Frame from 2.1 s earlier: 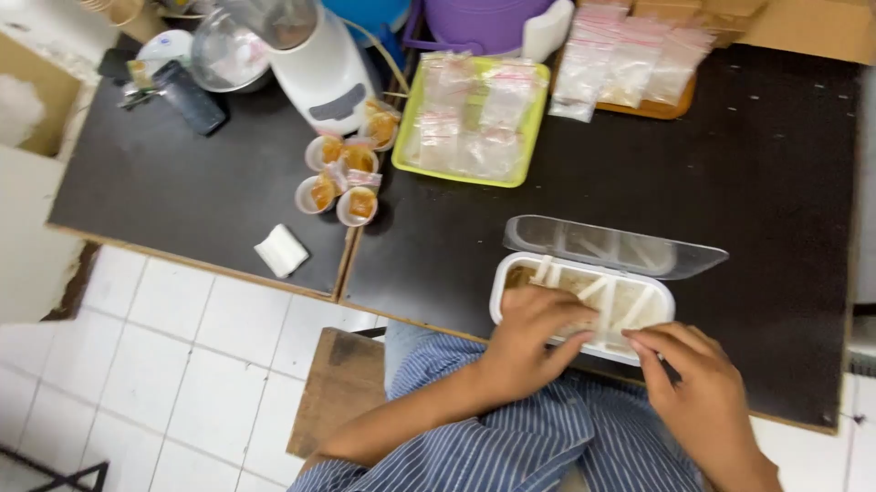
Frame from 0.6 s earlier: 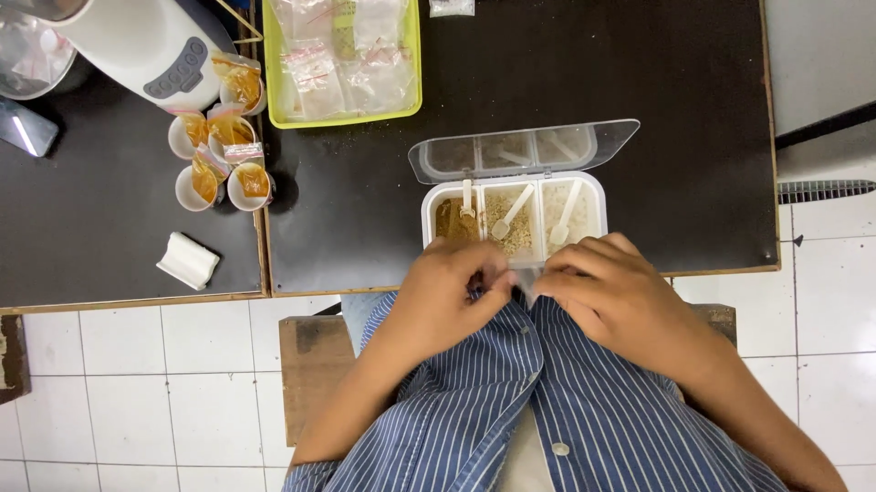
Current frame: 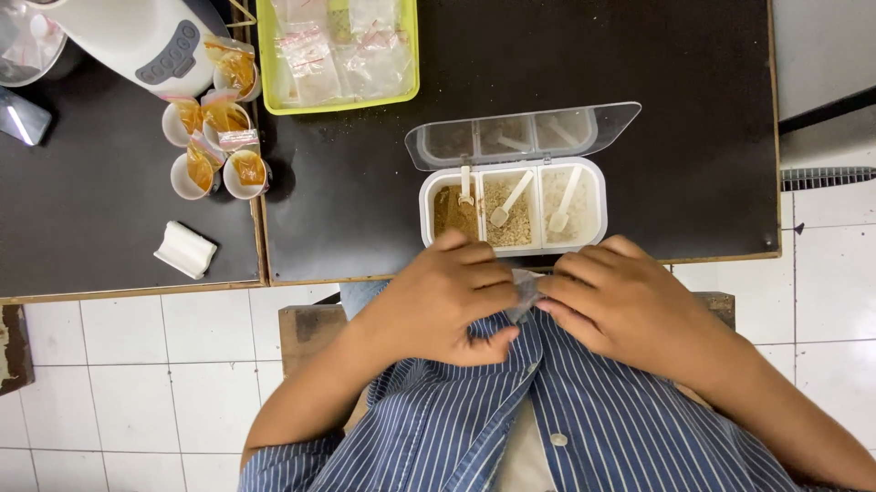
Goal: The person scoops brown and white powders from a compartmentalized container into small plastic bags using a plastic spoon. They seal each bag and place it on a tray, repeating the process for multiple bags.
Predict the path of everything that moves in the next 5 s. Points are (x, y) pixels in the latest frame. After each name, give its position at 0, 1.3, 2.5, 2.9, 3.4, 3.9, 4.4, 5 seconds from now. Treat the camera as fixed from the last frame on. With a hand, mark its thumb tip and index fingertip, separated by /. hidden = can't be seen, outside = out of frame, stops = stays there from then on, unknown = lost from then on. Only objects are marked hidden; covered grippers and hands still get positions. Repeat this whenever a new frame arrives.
small clear zip bag for brown powder: (524, 292) (418, 268) (406, 231) (410, 238) (410, 223) (418, 225) (412, 223) (409, 223)
white plastic spoon: (465, 184) (465, 184) (469, 223) (475, 232) (495, 224) stops
left hand: (517, 336)/(515, 306) (420, 290)/(429, 248) (426, 244)/(422, 209) (427, 252)/(423, 219) (430, 232)/(419, 201) (439, 241)/(430, 201) (434, 238)/(423, 197) (427, 237)/(420, 199)
right hand: (545, 303)/(549, 298) (485, 204)/(484, 178) (480, 225)/(477, 231) (490, 235)/(480, 241) (536, 228)/(525, 231) (533, 227)/(525, 232) (536, 228)/(528, 228) (532, 218)/(531, 233)

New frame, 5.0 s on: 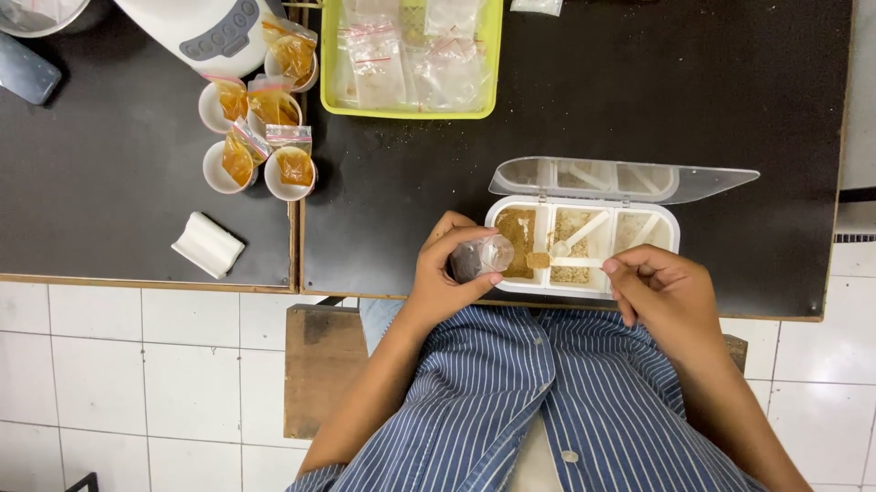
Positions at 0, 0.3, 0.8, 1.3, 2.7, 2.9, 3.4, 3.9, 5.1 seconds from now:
small clear zip bag for brown powder: (482, 257) (483, 263) (495, 261) (492, 265) (461, 245) (458, 248) (472, 252) (477, 249) (484, 257)
white plastic spoon: (567, 261) (572, 259) (572, 258) (571, 256) (531, 253) (533, 277) (555, 265) (566, 260) (569, 262)
left hand: (502, 275)/(496, 233) (506, 277)/(495, 236) (514, 274)/(505, 235) (515, 281)/(502, 237) (478, 257)/(469, 218) (483, 261)/(470, 222) (498, 269)/(481, 224) (499, 265)/(483, 223) (505, 272)/(488, 233)
right hand: (606, 265)/(603, 280) (614, 267)/(605, 267) (616, 262)/(606, 265) (612, 263)/(605, 263) (546, 256)/(544, 259) (546, 282)/(544, 289) (599, 272)/(587, 275) (614, 269)/(599, 269) (617, 272)/(605, 270)

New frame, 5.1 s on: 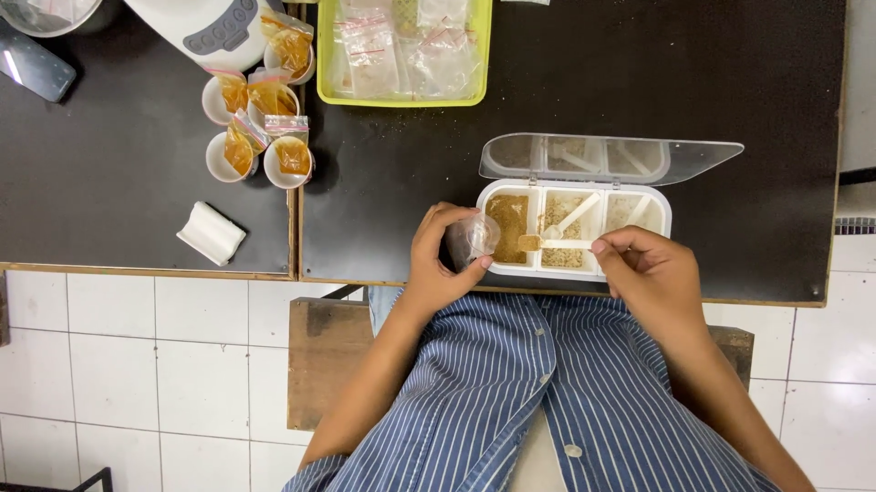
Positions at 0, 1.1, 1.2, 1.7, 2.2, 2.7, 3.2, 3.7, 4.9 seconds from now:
small clear zip bag for brown powder: (472, 238) (478, 247) (479, 248) (481, 254) (479, 255) (443, 229) (466, 245) (474, 250) (476, 260)
white plastic spoon: (557, 243) (559, 239) (558, 236) (512, 248) (509, 260) (542, 238) (541, 234) (555, 235) (518, 251)
left hand: (493, 252)/(475, 214) (498, 261)/(486, 221) (501, 265)/(487, 223) (504, 266)/(492, 224) (503, 270)/(493, 225) (441, 243)/(458, 209) (486, 264)/(477, 217) (494, 267)/(485, 223) (502, 279)/(490, 228)
right hand: (606, 253)/(594, 251) (604, 248)/(595, 247) (602, 241)/(596, 247) (550, 252)/(543, 249) (549, 259)/(538, 261) (576, 238)/(574, 253) (579, 230)/(573, 240) (594, 233)/(592, 244) (563, 256)/(551, 260)

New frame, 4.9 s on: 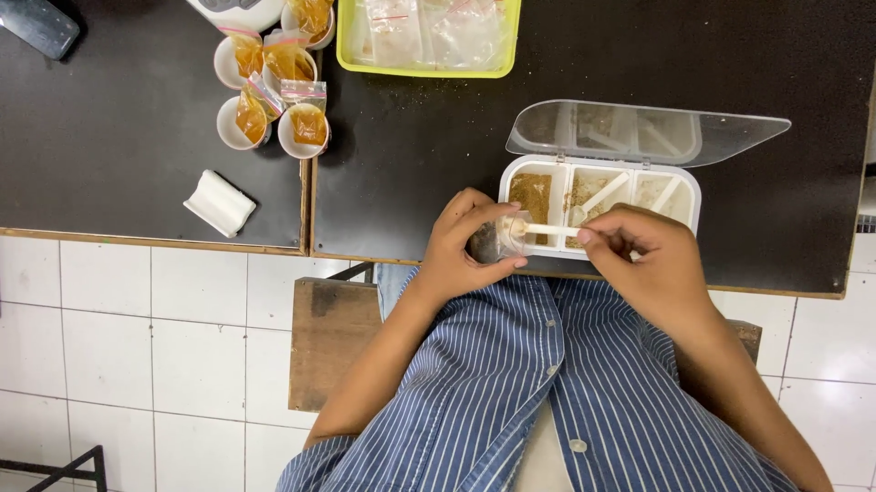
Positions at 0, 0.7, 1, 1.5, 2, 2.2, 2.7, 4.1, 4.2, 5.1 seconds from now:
small clear zip bag for brown powder: (502, 236) (497, 233) (499, 232) (504, 235) (506, 241) (506, 240) (504, 242) (394, 247) (413, 247) (599, 271)
white plastic spoon: (545, 230) (548, 224) (576, 216) (581, 224) (546, 241) (545, 237) (550, 225) (548, 234) (546, 235) (565, 234)
left hand: (529, 257)/(519, 203) (517, 254)/(509, 204) (519, 253)/(510, 202) (528, 259)/(516, 206) (531, 260)/(522, 207) (530, 262)/(522, 207) (530, 266)/(521, 210) (357, 248)/(412, 232) (377, 238)/(439, 225) (582, 238)/(664, 276)
right hand: (592, 235)/(579, 239) (574, 227)/(573, 239) (614, 214)/(612, 227) (628, 223)/(622, 230) (592, 238)/(580, 240) (589, 234)/(578, 234) (590, 222)/(587, 233) (579, 241)/(577, 247) (576, 242)/(575, 248) (621, 264)/(624, 262)

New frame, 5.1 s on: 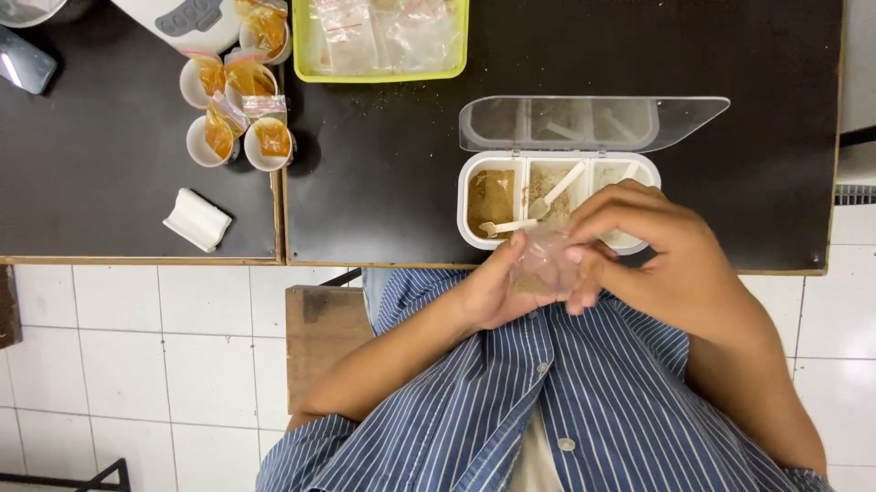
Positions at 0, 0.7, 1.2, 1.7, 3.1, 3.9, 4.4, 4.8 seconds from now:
small clear zip bag for brown powder: (543, 264) (555, 236) (549, 227) (571, 224) (562, 226) (594, 237) (778, 156) outside
left hand: (522, 232)/(609, 264) (583, 275)/(576, 220) (579, 229)/(573, 217) (548, 210)/(546, 207) (584, 222)/(577, 213) (569, 229)/(562, 227) (452, 224)/(486, 256) (440, 209)/(450, 224)
right hand: (566, 255)/(568, 253) (582, 214)/(598, 183) (569, 222)/(574, 222) (597, 207)/(598, 223) (573, 215)/(577, 220) (561, 243)/(565, 226) (802, 144)/(799, 152) outside

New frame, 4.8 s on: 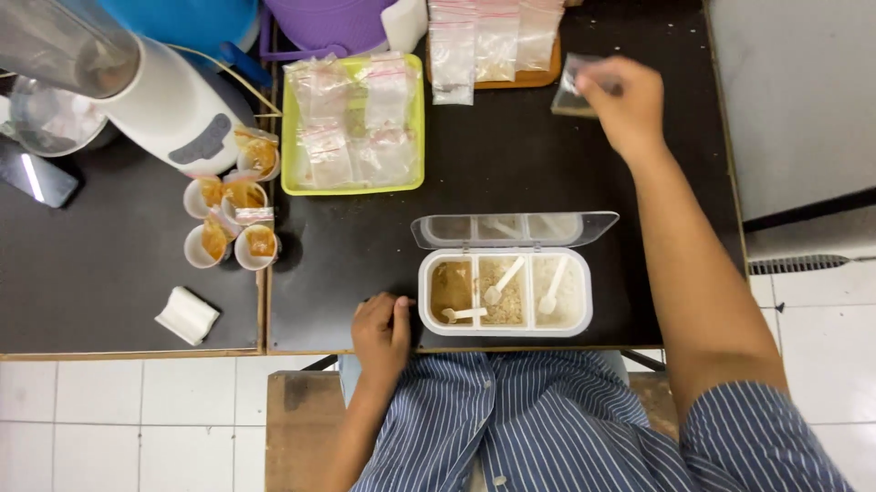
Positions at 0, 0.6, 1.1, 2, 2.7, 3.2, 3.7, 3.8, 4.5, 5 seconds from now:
small clear zip bag for brown powder: (582, 86) (539, 34) stops
small empty clear zip bag: (389, 90) (389, 90) (389, 90) (389, 90) (389, 90) (389, 90) (389, 90) (389, 90) (374, 99) (362, 145)
left hand: (400, 299)/(411, 311) (398, 296)/(407, 309) (401, 295)/(403, 316) (368, 251)/(368, 245) (352, 151)/(364, 179) (357, 146)/(354, 130) (430, 123)/(402, 109) (427, 122)/(396, 107) (366, 114)/(335, 93) (354, 156)/(330, 149)
right hand: (580, 80)/(578, 78) (568, 27)/(570, 4) (519, 92)/(518, 76) (584, 162)/(581, 116) (614, 224)/(608, 213) (618, 225)/(597, 250) (616, 214)/(597, 243) (616, 213)/(598, 244) (620, 215)/(600, 244) (623, 210)/(599, 239)

